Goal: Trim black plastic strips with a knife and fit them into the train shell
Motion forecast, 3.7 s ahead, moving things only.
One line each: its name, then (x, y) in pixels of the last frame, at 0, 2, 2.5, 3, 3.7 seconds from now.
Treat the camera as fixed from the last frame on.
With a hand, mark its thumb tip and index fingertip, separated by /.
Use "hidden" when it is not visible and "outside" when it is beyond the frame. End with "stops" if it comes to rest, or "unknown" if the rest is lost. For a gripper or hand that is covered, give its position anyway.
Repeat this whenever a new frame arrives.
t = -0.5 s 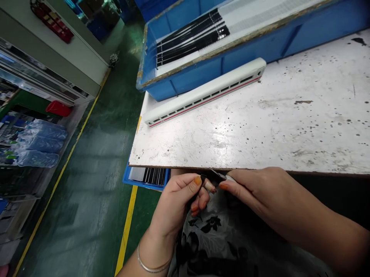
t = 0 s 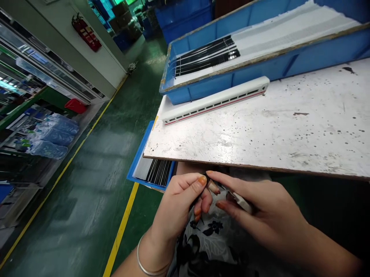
white train shell with red stripe: (216, 102) (216, 102) (216, 102) (216, 102) (205, 118)
black plastic strip: (207, 182) (165, 211) (181, 155) (200, 96) (194, 110)
silver utility knife with black end: (238, 200) hidden hidden (226, 80) (216, 101)
left hand: (208, 176)/(210, 201) (102, 154)/(144, 172) (149, 122)/(167, 135) (167, 122)/(158, 104) (166, 118)/(173, 113)

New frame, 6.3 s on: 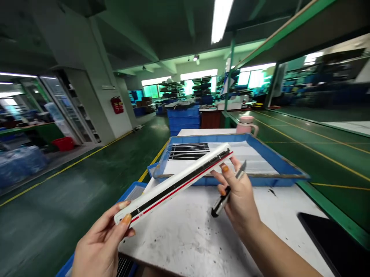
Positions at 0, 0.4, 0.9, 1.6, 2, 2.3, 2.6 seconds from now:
white train shell with red stripe: (176, 183) (181, 180) (204, 166) (201, 183) (191, 190) (187, 197) (180, 193)
black plastic strip: (178, 185) (183, 181) (206, 167) (204, 184) (193, 192) (190, 199) (181, 195)
silver utility knife with black end: (229, 189) (230, 192) (208, 220) (217, 204) (223, 199) (229, 196) (228, 193)
left hand: (130, 215)/(123, 203) (143, 211)/(135, 205) (166, 208)/(159, 201) (165, 214)/(156, 208) (150, 221)/(141, 216) unknown
right hand: (222, 164)/(228, 153) (220, 167)/(228, 153) (199, 187)/(199, 177) (209, 175)/(212, 177) (215, 171)/(217, 172) (223, 167)/(223, 168) (224, 165)/(226, 171)

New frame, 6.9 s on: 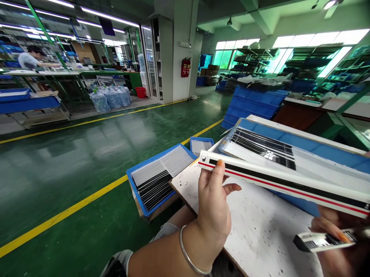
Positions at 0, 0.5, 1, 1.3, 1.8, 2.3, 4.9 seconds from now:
white train shell with red stripe: (283, 183) (274, 182) (279, 184) (277, 182) (277, 185) (277, 186) (173, 159)
black plastic strip: (283, 183) (274, 182) (279, 184) (277, 182) (277, 185) (277, 186) (173, 158)
left hand: (219, 160)/(220, 158) (219, 160)/(218, 156) (222, 164)/(221, 159) (222, 164)/(221, 161) (221, 167)/(220, 162) (219, 168)/(219, 164) (147, 158)/(155, 157)

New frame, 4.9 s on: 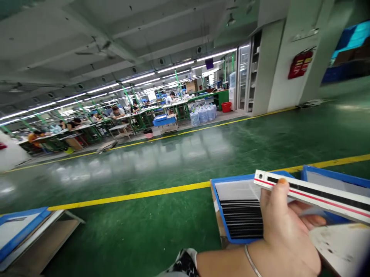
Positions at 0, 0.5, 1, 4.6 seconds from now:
white train shell with red stripe: (330, 200) outside hidden hidden
black plastic strip: (330, 198) outside hidden hidden

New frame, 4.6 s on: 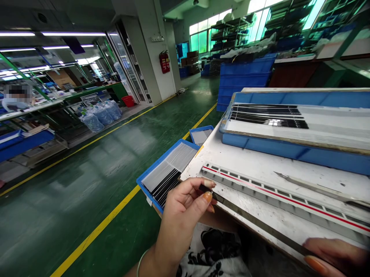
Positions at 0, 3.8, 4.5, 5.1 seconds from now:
black plastic strip: (257, 222) (244, 223) (251, 225) (235, 218)
left hand: (213, 192)/(214, 185) (196, 186)/(192, 173) (206, 188)/(203, 178) (213, 200)/(210, 197)

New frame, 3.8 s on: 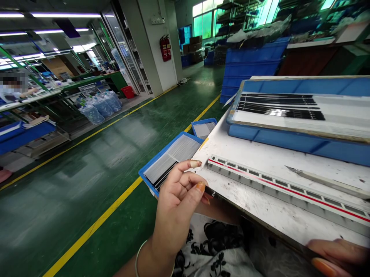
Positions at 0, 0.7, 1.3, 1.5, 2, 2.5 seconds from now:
black plastic strip: (260, 222) (262, 222) (244, 214) (231, 204) (234, 210) (239, 213)
left hand: (204, 180)/(198, 166) (215, 183)/(210, 172) (221, 196)/(217, 192) (209, 186)/(204, 184) (208, 194)/(201, 189) (208, 195)/(200, 189)

